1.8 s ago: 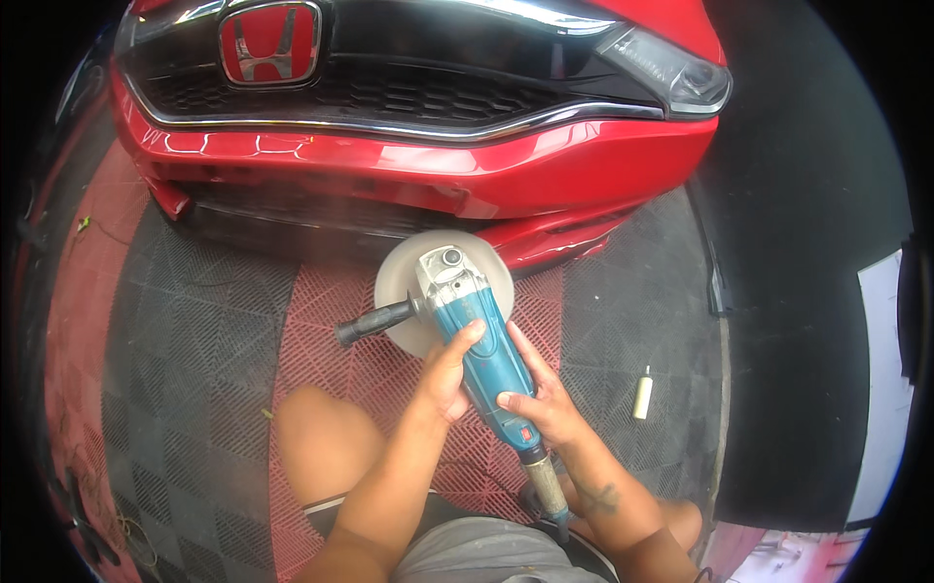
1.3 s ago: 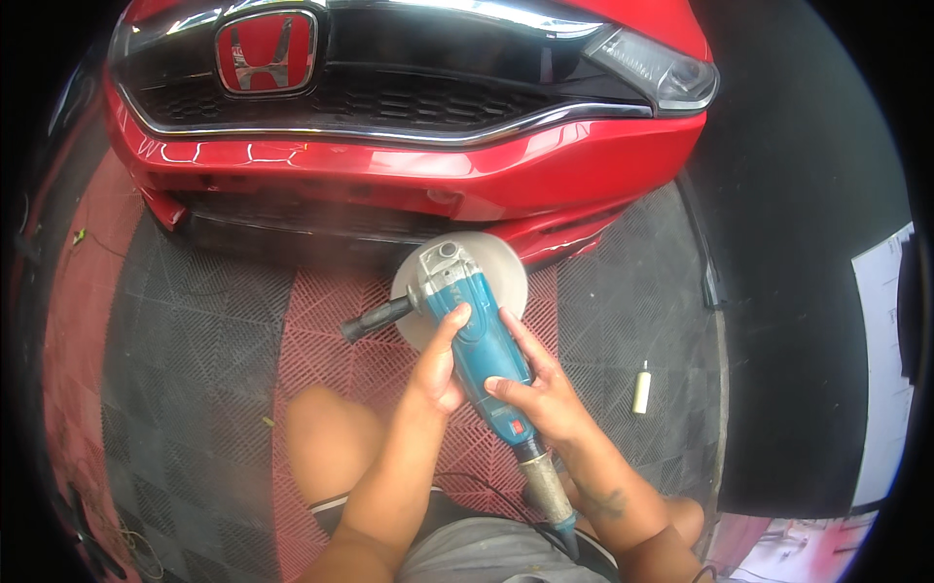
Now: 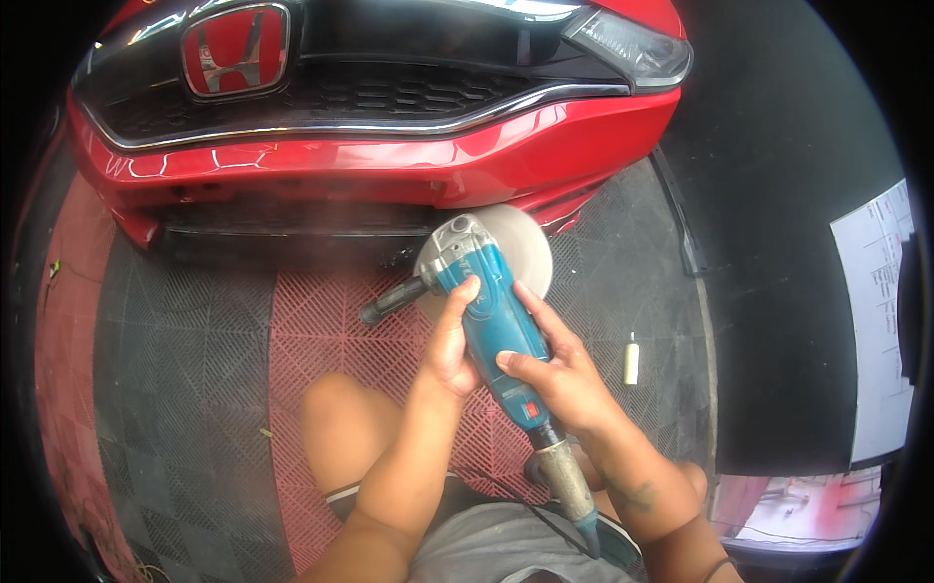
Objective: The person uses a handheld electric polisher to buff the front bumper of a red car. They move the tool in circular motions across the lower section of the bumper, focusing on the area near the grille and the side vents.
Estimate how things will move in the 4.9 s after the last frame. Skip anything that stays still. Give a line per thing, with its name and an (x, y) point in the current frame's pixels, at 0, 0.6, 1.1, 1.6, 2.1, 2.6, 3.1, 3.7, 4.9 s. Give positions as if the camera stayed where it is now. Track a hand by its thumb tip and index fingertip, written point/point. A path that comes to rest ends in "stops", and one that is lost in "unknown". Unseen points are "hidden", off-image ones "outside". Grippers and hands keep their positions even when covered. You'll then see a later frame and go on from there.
teal electric polisher with round pad: (489, 299) (457, 310) (473, 306) (463, 299) (475, 300) (345, 306) (491, 283) (348, 328) (336, 348)
left hand: (468, 276)/(499, 274) (436, 283)/(464, 281) (451, 284)/(481, 280) (459, 292)/(476, 281) (481, 282)/(495, 281) (333, 286)/(359, 278) (503, 271)/(510, 271) (346, 335)/(365, 315) (339, 354)/(356, 332)
right hand: (499, 359)/(518, 285) (470, 360)/(476, 293) (490, 367)/(499, 292) (497, 373)/(500, 295) (507, 366)/(513, 292) (372, 356)/(372, 289) (537, 346)/(527, 278) (393, 388)/(372, 312) (388, 391)/(356, 330)

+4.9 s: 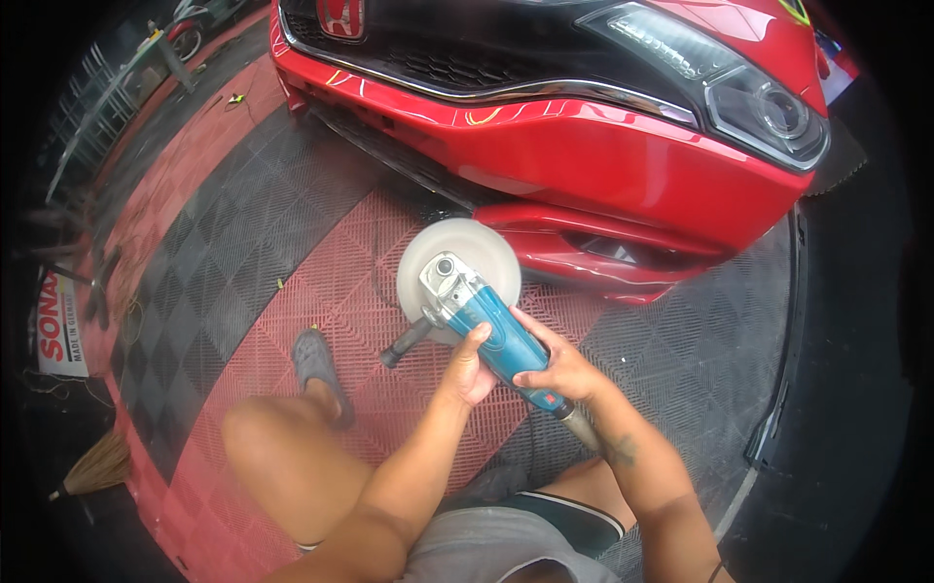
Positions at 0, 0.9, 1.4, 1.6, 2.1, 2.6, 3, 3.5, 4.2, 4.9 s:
teal electric polisher with round pad: (482, 318) (491, 308) (479, 316) (462, 309) (448, 279) (438, 274) (474, 282) (655, 318) (585, 308) (716, 342)
left hand: (486, 326)/(504, 311) (493, 323)/(520, 302) (485, 331)/(508, 314) (466, 319)/(484, 305) (436, 259)/(472, 263) (427, 257)/(459, 257) (460, 266)/(496, 269) (662, 315)/(660, 316) (585, 299)/(590, 305) (727, 345)/(713, 344)
right hand: (518, 386)/(512, 309) (530, 385)/(527, 305) (519, 387)/(514, 312) (495, 376)/(494, 304) (454, 337)/(481, 272) (445, 329)/(470, 271) (486, 353)/(510, 279) (675, 399)/(684, 335) (609, 389)/(613, 316) (722, 412)/(729, 363)

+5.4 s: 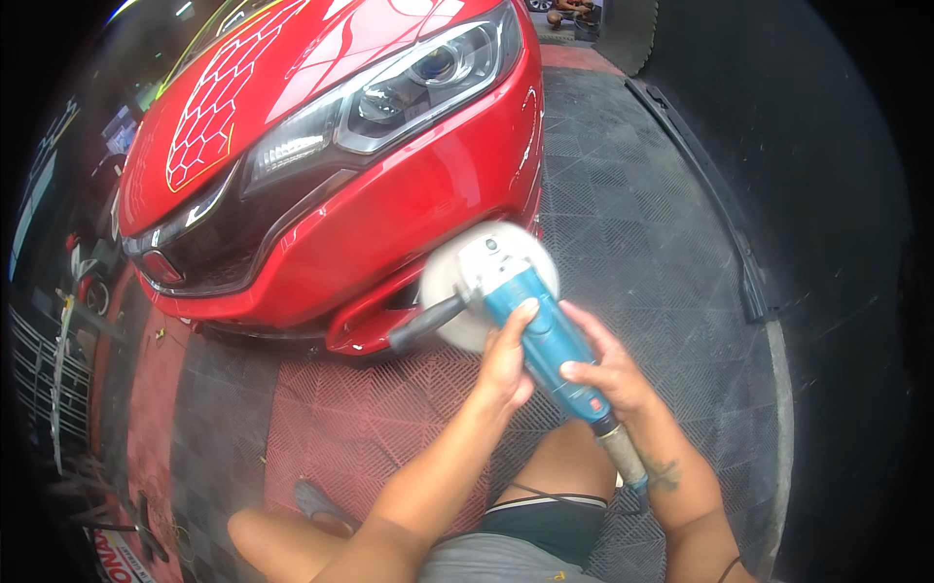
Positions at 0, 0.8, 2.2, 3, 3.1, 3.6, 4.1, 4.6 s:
teal electric polisher with round pad: (522, 306) (388, 383) (245, 362) (298, 393) (305, 390) (400, 359) (317, 388) (391, 377)
left hand: (530, 304)/(541, 301) (395, 388)/(419, 375) (257, 463)/(239, 414) (243, 447)/(243, 398) (249, 444)/(248, 395) (345, 424)/(340, 370) (265, 443)/(263, 395) (327, 431)/(328, 379)
right hand: (561, 372)/(561, 305) (437, 431)/(421, 374) (216, 435)/(262, 369) (287, 403)/(290, 391) (295, 400)/(299, 388) (399, 367)/(395, 355) (307, 403)/(313, 386) (393, 391)/(377, 366)

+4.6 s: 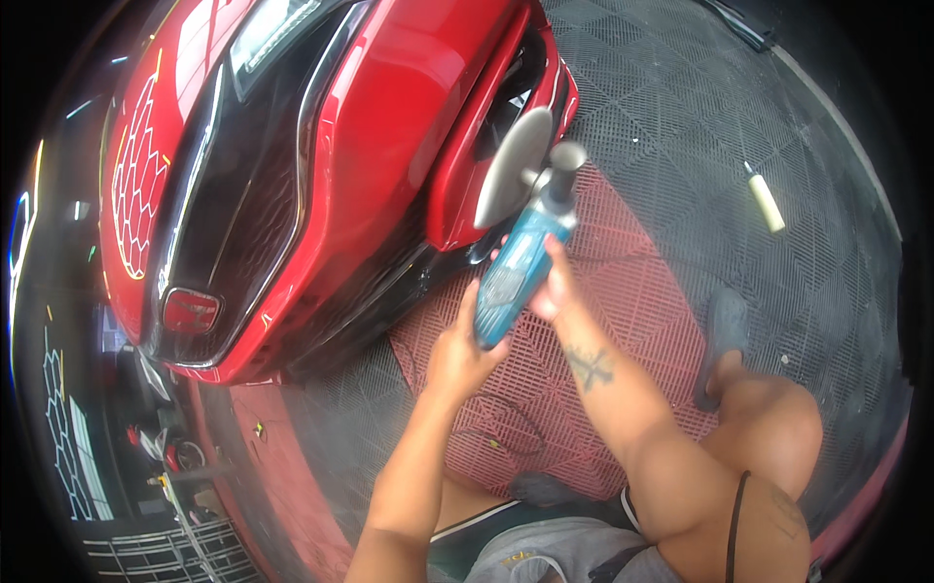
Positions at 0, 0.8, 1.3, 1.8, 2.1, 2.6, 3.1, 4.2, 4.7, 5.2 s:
teal electric polisher with round pad: (537, 224) (548, 279) (494, 341) (539, 319) (478, 348) (554, 314) (493, 336) (528, 337) (530, 332) (551, 298)
left hand: (508, 343)/(469, 283) (574, 385)/(524, 348) (557, 426)/(521, 406) (594, 408)/(556, 388) (562, 405)/(522, 393) (596, 407)/(561, 384) (566, 408)/(524, 389) (581, 418)/(540, 400) (593, 412)/(553, 393) (588, 392)/(539, 369)
right hand: (552, 235)/(509, 235) (541, 301)/(549, 275) (481, 380)/(502, 326) (523, 356)/(543, 305) (474, 386)/(487, 320) (538, 349)/(557, 300) (481, 373)/(503, 312) (513, 372)/(528, 322) (517, 367)/(540, 309) (543, 331)/(552, 291)

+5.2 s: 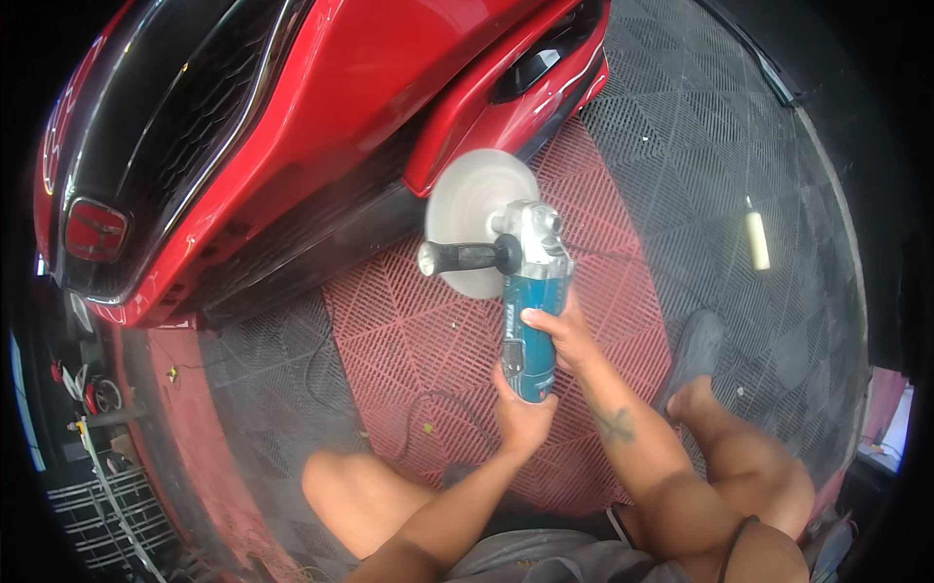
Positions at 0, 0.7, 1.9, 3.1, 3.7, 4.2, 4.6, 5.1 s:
teal electric polisher with round pad: (531, 280) (398, 309) (535, 202) (529, 192) (635, 71) (601, 124) (649, 85) (548, 194)
left hand: (549, 391)/(498, 356) (364, 407)/(324, 364) (477, 337)/(431, 267) (526, 337)/(464, 267) (631, 178)/(578, 123) (603, 249)/(553, 182) (634, 184)/(599, 117) (517, 332)/(474, 260)
right hand: (523, 318)/(536, 273) (404, 353)/(382, 318) (557, 227)/(497, 209) (555, 211)/(516, 203) (650, 83)/(609, 79) (616, 139)/(566, 133) (661, 102)/(614, 87) (584, 218)/(514, 205)

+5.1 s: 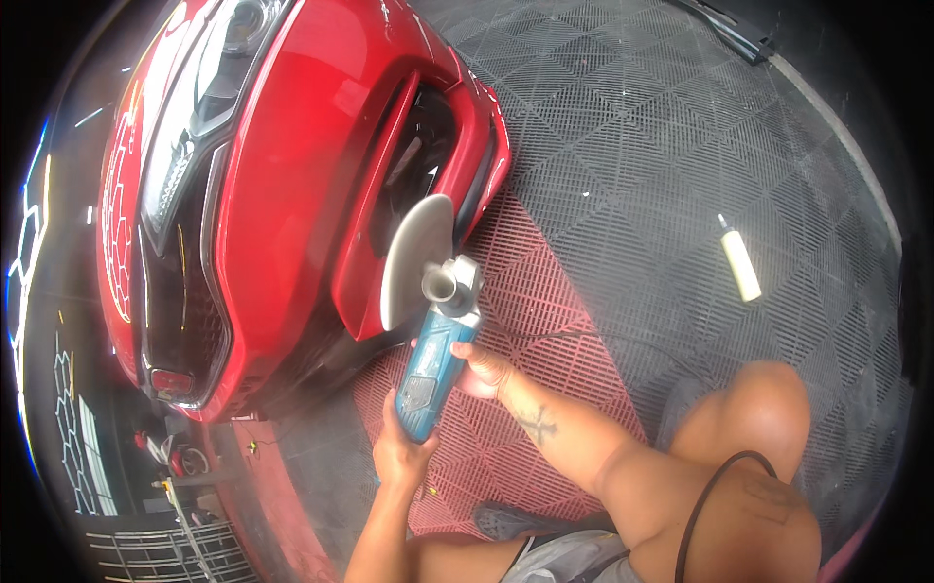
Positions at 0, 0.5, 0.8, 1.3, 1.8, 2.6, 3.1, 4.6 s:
teal electric polisher with round pad: (444, 321) (498, 217) (504, 167) (423, 313) (475, 198) (478, 226) (443, 287) (390, 361)
left hand: (437, 432)/(388, 389) (490, 344)/(433, 299) (512, 293)/(448, 254) (421, 433)/(374, 394) (469, 337)/(419, 289) (484, 349)/(429, 310) (433, 411)/(391, 368) (393, 465)/(349, 427)
right hand: (457, 346)/(424, 334) (517, 234)/(471, 228) (520, 178)/(487, 185) (421, 339)/(412, 323) (485, 214)/(460, 216) (480, 242)/(465, 240) (447, 316)/(430, 307) (388, 396)/(377, 378)

